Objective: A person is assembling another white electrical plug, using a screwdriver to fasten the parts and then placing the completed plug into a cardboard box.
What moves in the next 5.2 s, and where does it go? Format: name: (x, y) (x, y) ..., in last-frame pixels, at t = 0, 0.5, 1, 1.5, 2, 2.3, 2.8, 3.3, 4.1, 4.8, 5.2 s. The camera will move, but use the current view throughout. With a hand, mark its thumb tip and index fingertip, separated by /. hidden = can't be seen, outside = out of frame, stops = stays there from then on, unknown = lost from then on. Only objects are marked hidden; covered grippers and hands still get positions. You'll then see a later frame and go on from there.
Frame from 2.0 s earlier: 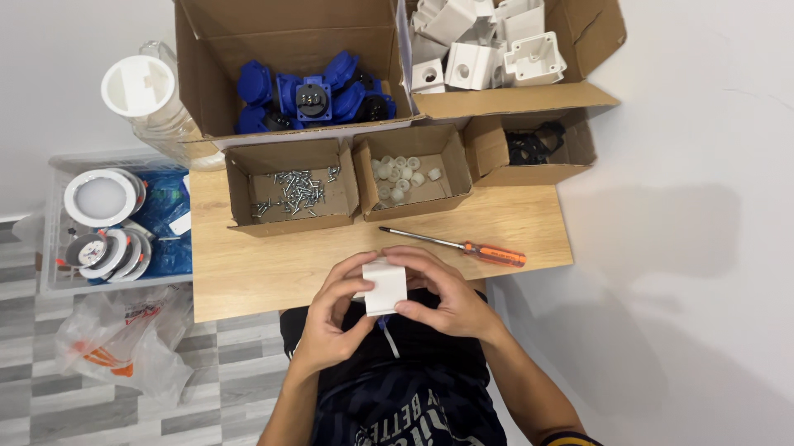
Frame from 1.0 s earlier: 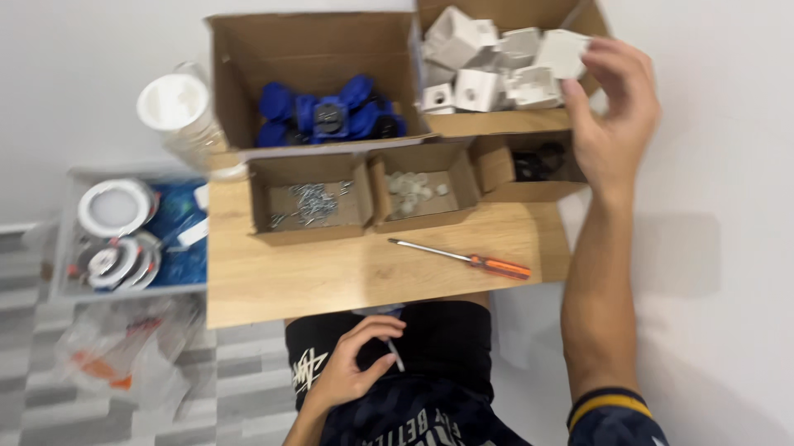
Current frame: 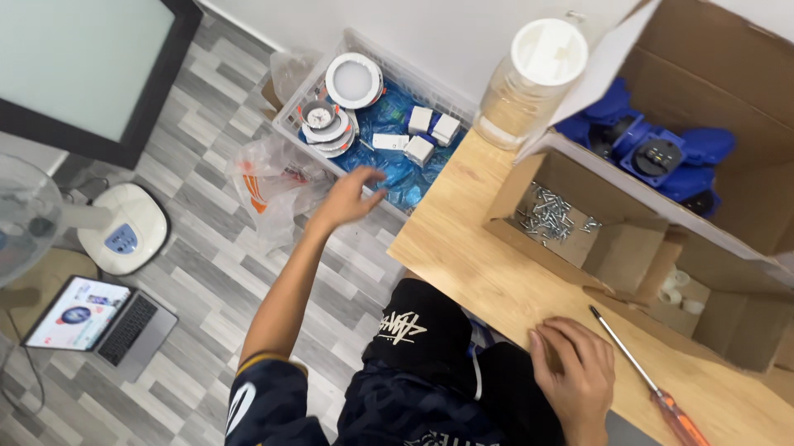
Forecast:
white socket with blue lid: (419, 150) (423, 152) (419, 138) (388, 182) (531, 314) (584, 348) (588, 349) stops
small white threaded cap: hidden hidden hidden hidden (536, 305) (584, 342) (581, 339) (578, 337) hidden hidden hidden
left hand: (385, 191)/(386, 179) (434, 170)/(434, 142) (419, 143)/(410, 121) (385, 185)/(387, 146) (526, 346)/(538, 280) (581, 375)/(596, 332) (584, 371)/(598, 337) (578, 366)/(595, 332) (588, 371)/(602, 335) stops
right hand: (531, 330)/(539, 328) (542, 321)/(545, 325) (546, 323)/(546, 325) (544, 329)/(549, 329) (576, 363)/(582, 352) (589, 361)/(612, 349) (597, 355)/(595, 349) (580, 352)/(603, 332) (606, 365)/(584, 355) (598, 359)/(592, 348) (617, 368)/(591, 357)

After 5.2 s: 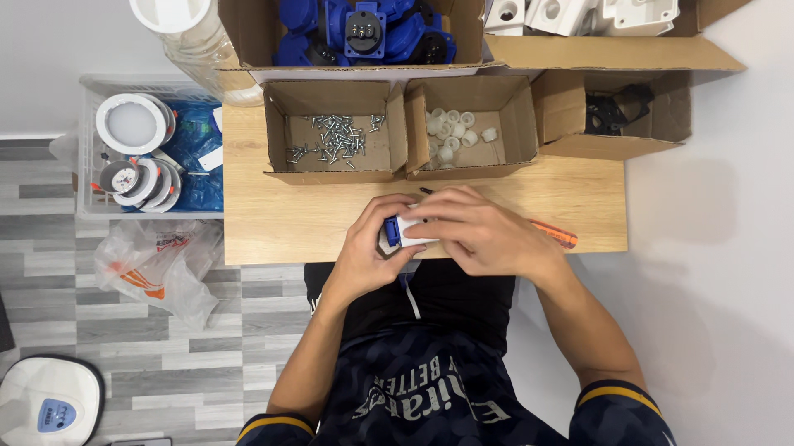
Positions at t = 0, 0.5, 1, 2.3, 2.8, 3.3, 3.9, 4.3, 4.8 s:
small white threaded cap: hidden hidden hidden (499, 157) (489, 162) (481, 166) stops
orange-handled screwdriver: (533, 224) (533, 224) (533, 224) (533, 224) (533, 224) (507, 222) (542, 246) (510, 250) (509, 248)
left hand: (427, 246)/(412, 211) (426, 246)/(413, 211) (425, 247)/(412, 212) (425, 250)/(412, 216) (428, 253)/(404, 225) (415, 259)/(411, 209) (434, 254)/(388, 217) (428, 248)/(394, 216) (427, 246)/(395, 216)
right hand: (435, 230)/(406, 237) (434, 243)/(406, 241) (440, 227)/(425, 222) (478, 161)/(486, 141) (532, 181)/(555, 163) (532, 249)/(544, 224) (600, 252)/(598, 246) (565, 249)/(565, 239) (565, 247)/(564, 238)

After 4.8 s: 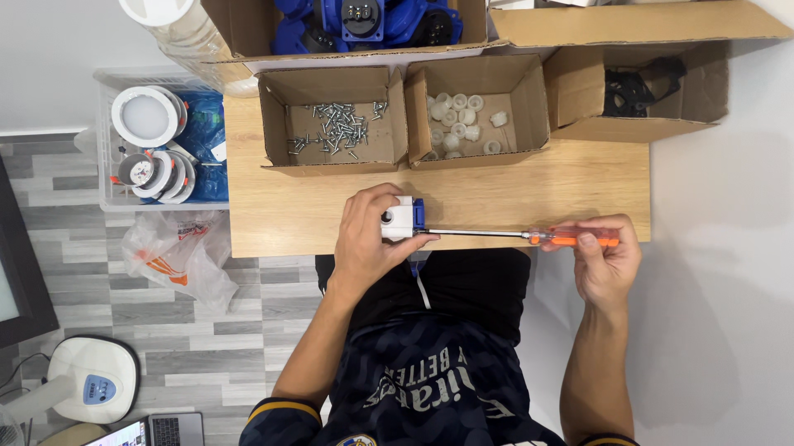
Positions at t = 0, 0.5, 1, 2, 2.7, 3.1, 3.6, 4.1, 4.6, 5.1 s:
right hand: (584, 232)/(583, 223) (570, 225)/(566, 224) (552, 242)/(565, 236) (568, 224)/(549, 214) (558, 240)/(555, 213) (563, 235)/(567, 223) (571, 224)/(560, 248) (563, 232)/(562, 203) (562, 239)/(578, 226) (568, 236)/(571, 217)

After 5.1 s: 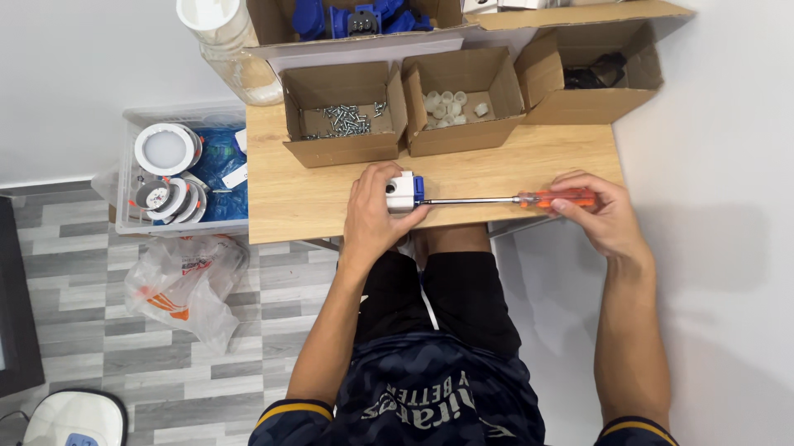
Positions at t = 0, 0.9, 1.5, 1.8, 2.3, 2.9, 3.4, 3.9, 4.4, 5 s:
orange-handled screwdriver: (512, 199) (510, 193) (509, 175) (512, 170) (521, 172) (520, 184) (516, 189) (514, 188) (510, 191) (505, 183)
left hand: (427, 207)/(399, 176) (426, 209)/(398, 176) (420, 193)/(418, 174) (398, 173)/(407, 172) (410, 182)/(403, 162) (410, 216)/(411, 181) (429, 211)/(419, 176) (428, 213)/(422, 177) stops
right hand: (551, 204)/(551, 187) (548, 206)/(565, 202) (550, 190)/(573, 187) (549, 186)/(570, 178) (571, 178)/(580, 163) (578, 175)/(573, 169) (571, 178)/(568, 173) (569, 176)/(566, 173) (560, 168)/(553, 183) (538, 194)/(549, 169)

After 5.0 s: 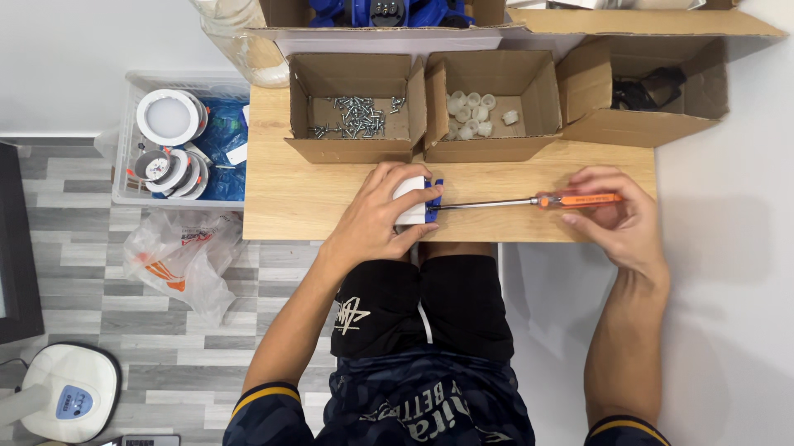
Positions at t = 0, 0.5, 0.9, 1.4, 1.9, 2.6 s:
right hand: (564, 218)/(582, 193) (575, 206)/(581, 206) (582, 192)/(576, 188) (590, 184)/(569, 184) (577, 212)/(594, 192) (579, 220)/(577, 182)

